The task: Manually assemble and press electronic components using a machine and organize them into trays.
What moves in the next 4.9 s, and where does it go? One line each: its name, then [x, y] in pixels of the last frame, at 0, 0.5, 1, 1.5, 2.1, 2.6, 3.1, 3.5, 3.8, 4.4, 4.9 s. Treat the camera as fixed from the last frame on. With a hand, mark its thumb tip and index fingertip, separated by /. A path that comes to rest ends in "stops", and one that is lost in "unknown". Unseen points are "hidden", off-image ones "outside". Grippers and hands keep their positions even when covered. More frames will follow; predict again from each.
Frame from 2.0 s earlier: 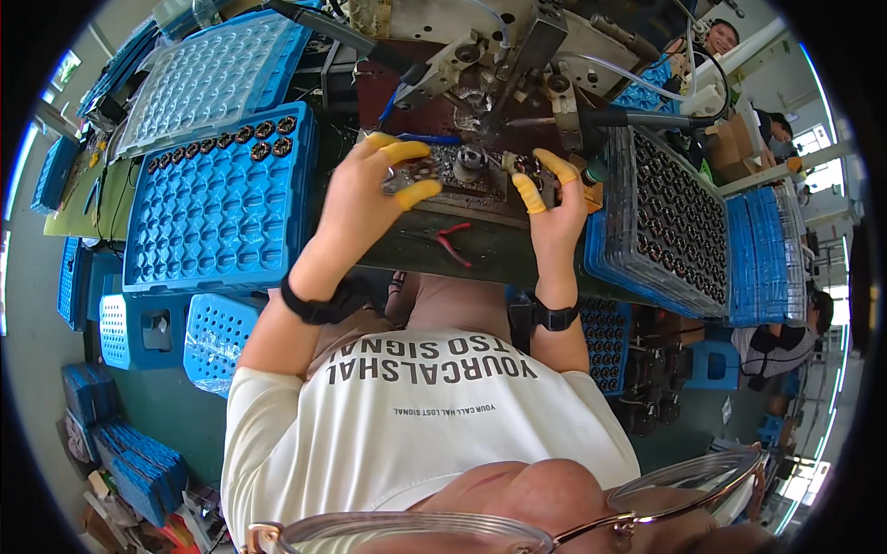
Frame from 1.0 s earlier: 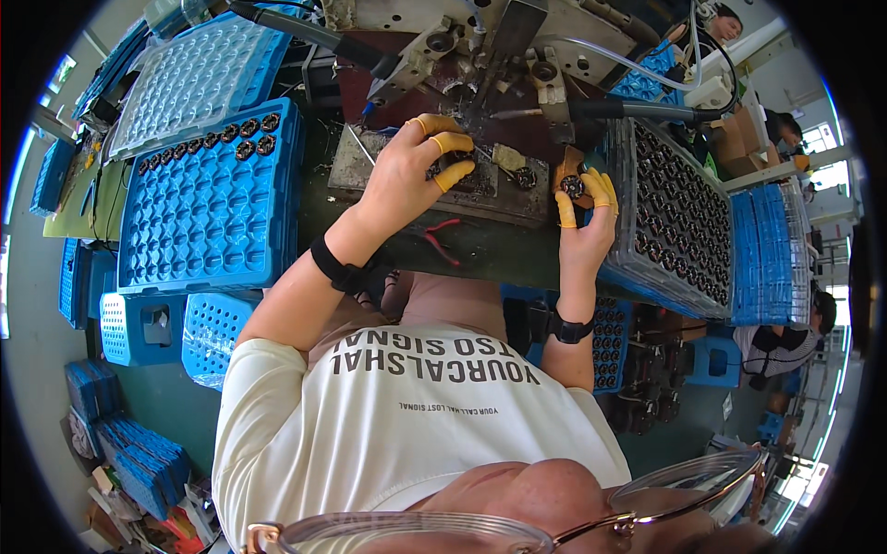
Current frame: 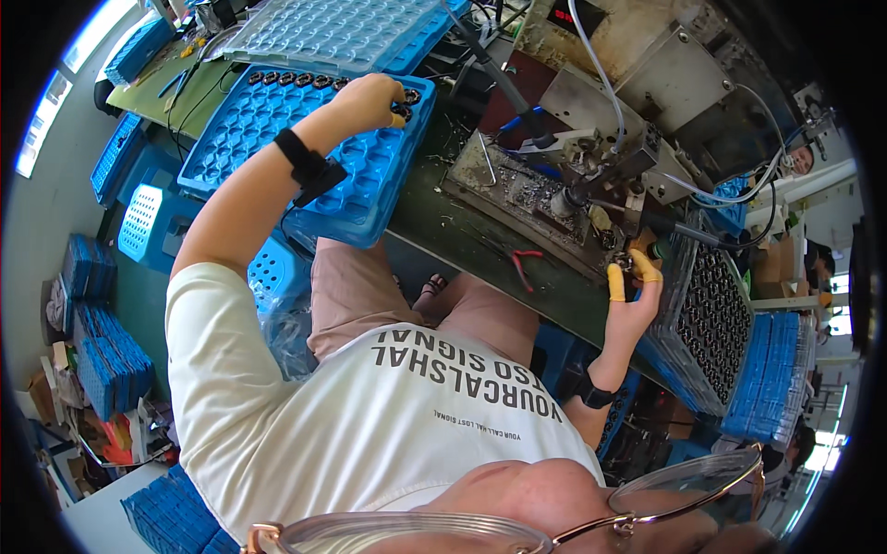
black ring component with copper coils: [624, 262] [374, 208] [352, 207] stops
black ring component with copper coils: hidden hidden hidden hidden hidden hidden [576, 192] [576, 191] [574, 193] [648, 258] [650, 263]
black ring component with copper coils: [368, 108] [355, 111] [336, 167] [405, 188] [423, 196] [421, 199] [421, 198] [421, 197] [421, 197] [568, 187] [569, 186]
left hand: [396, 122]/[399, 100] [360, 127]/[361, 92] [335, 182]/[337, 147] [404, 208]/[416, 169] [421, 215]/[428, 179] [421, 216]/[426, 182] [419, 214]/[428, 180] [420, 214]/[429, 180] [420, 213]/[429, 180] [572, 202]/[570, 167] [572, 206]/[568, 174]
right hand: [614, 264]/[635, 252] [377, 229]/[385, 194] [384, 211]/[387, 192] [594, 272]/[592, 270] [578, 277]/[581, 273] [557, 213]/[584, 204] [559, 203]/[589, 191] [557, 202]/[589, 189] [554, 203]/[583, 187] [634, 259]/[660, 257] [635, 263]/[660, 259]

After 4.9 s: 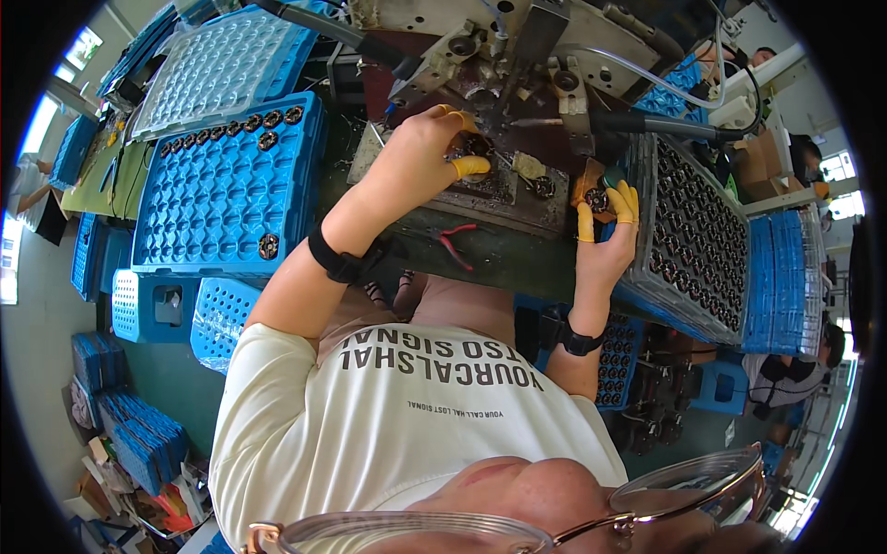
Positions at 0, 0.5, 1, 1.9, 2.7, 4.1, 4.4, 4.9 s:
black ring component with copper coils: [597, 199] [593, 199] [594, 197] [355, 223] [270, 217] stops
black ring component with copper coils: [474, 145] [472, 152] [474, 158] [474, 158] [474, 158] [474, 158] [474, 158] [543, 163]
black ring component with copper coils: [268, 140] [268, 140] [268, 140] [264, 127] [257, 191] [309, 202] [310, 203] [316, 199]
left hand: [483, 167]/[471, 133] [481, 174]/[471, 138] [469, 182]/[459, 123] [267, 140]/[258, 116] [262, 207]/[257, 175] [316, 222]/[311, 182] [316, 220]/[312, 183] [327, 216]/[319, 178]
right hand: [584, 203]/[611, 191] [578, 203]/[606, 190] [585, 200]/[609, 188] [372, 236]/[366, 201] [405, 216]/[405, 206] [524, 237]/[526, 236] [515, 214]/[522, 208] [528, 170]/[559, 151]

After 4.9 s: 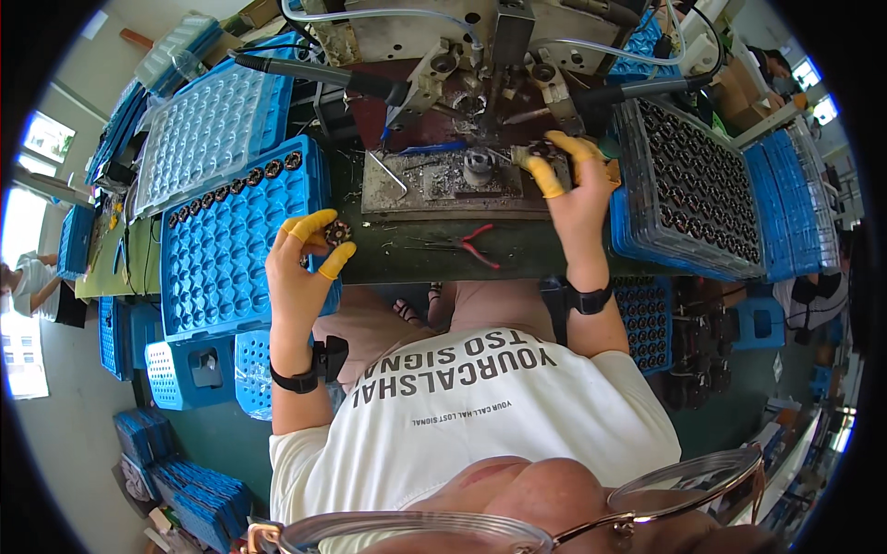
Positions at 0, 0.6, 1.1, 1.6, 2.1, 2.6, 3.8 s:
black ring component with copper coils: [541, 151] [591, 161] [590, 162] [594, 162] [598, 162] [502, 225] [295, 230]
black ring component with copper coils: [337, 233] [475, 154] stops
left hand: [351, 247]/[335, 213] [485, 166]/[473, 136] [486, 171]/[469, 142] [489, 171]/[465, 134] [418, 223]/[412, 189] [283, 165]/[275, 147] [285, 162]/[276, 154]
right hand: [528, 161]/[553, 136] [580, 170]/[603, 155] [580, 170]/[602, 155] unknown

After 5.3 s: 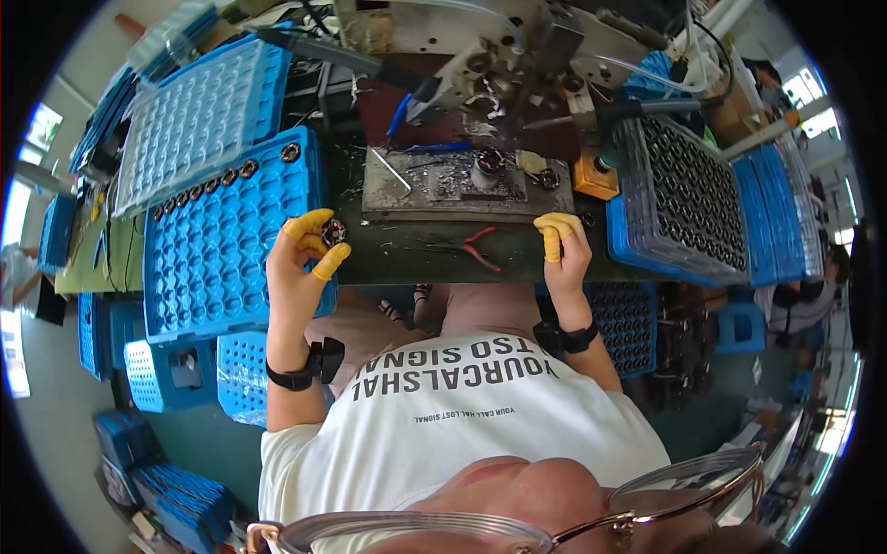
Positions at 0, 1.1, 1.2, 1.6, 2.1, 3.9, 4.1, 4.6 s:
black ring component with copper coils: [491, 161] [552, 210] [547, 230] [532, 244] [537, 248] [295, 196] stops
black ring component with copper coils: [333, 231] [388, 208] [441, 181] [478, 158] [479, 159] hidden hidden hidden
black ring component with copper coils: [290, 152] [290, 152] [290, 152] [290, 152] [290, 152] [233, 231] [243, 247] [383, 228]
left hand: [348, 251]/[330, 216] [398, 223]/[384, 188] [440, 200]/[431, 164] [486, 177]/[467, 147] [490, 178]/[471, 147] [245, 241]/[230, 215] [253, 257]/[239, 231] [394, 250]/[385, 209]
right hand: [546, 226]/[544, 222] [531, 222]/[551, 192] [530, 241]/[547, 213] [521, 256]/[537, 230] [529, 259]/[543, 232] [295, 205]/[301, 176] [318, 201]/[319, 179] [556, 225]/[547, 231]

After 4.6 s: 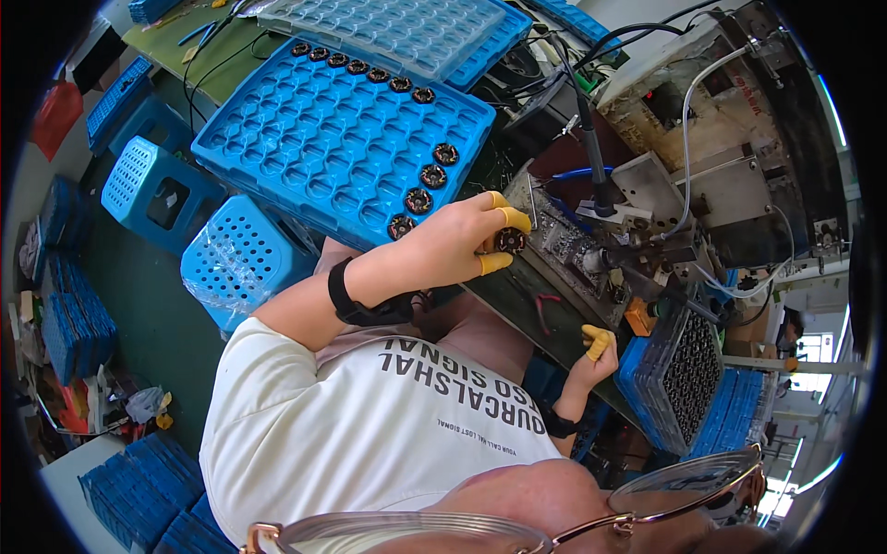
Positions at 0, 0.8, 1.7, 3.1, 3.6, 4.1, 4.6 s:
black ring component with copper coils: hidden hidden [587, 250] [639, 312] [639, 312] [637, 312] [497, 214]
black ring component with copper coils: [510, 240] [415, 164] [481, 204] [597, 248] [602, 254] stops
left hand: [502, 262]/[525, 228] [422, 175]/[413, 154] [483, 218]/[493, 187] [597, 266]/[603, 238] [586, 276]/[606, 227] [401, 96]/[406, 84] [419, 98]/[416, 86]
right hand: [599, 327]/[586, 327] [588, 330]/[577, 331] [584, 326]/[578, 328] [632, 314]/[653, 315] [634, 312]/[653, 312] [628, 315]/[648, 312] [498, 230]/[515, 206]

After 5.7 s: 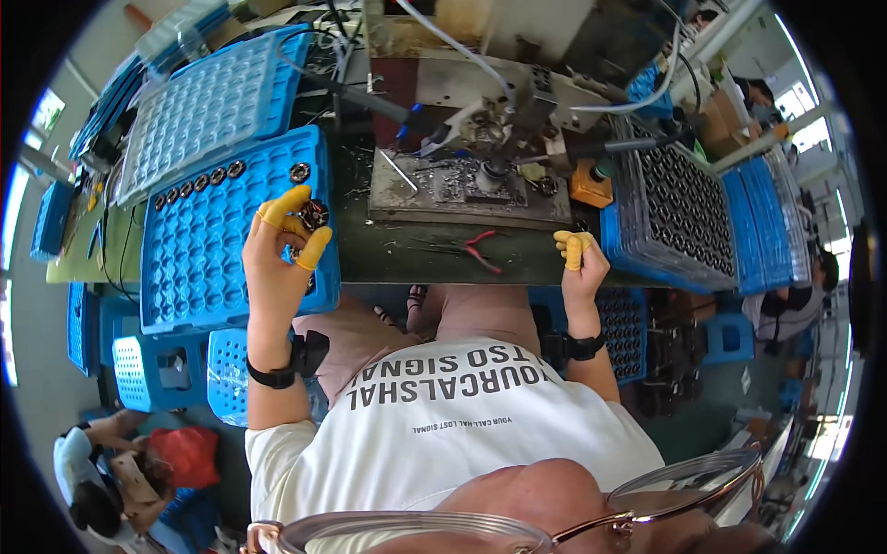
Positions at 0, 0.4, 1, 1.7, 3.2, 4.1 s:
black ring component with copper coils: [496, 168] [496, 168] [496, 168] [496, 168] [585, 213] [577, 205]
black ring component with copper coils: [313, 213] [352, 215] [334, 216] [324, 206] [492, 165] hidden
left hand: [325, 232]/[311, 192] [355, 236]/[341, 199] [345, 232]/[321, 206] [330, 219]/[306, 196] [493, 180]/[481, 150] [237, 176]/[227, 167]
right hand: [565, 236]/[561, 236] [541, 245]/[546, 245] [541, 244]/[547, 246] [493, 187]/[516, 161] [568, 218]/[596, 201] [565, 217]/[581, 192]

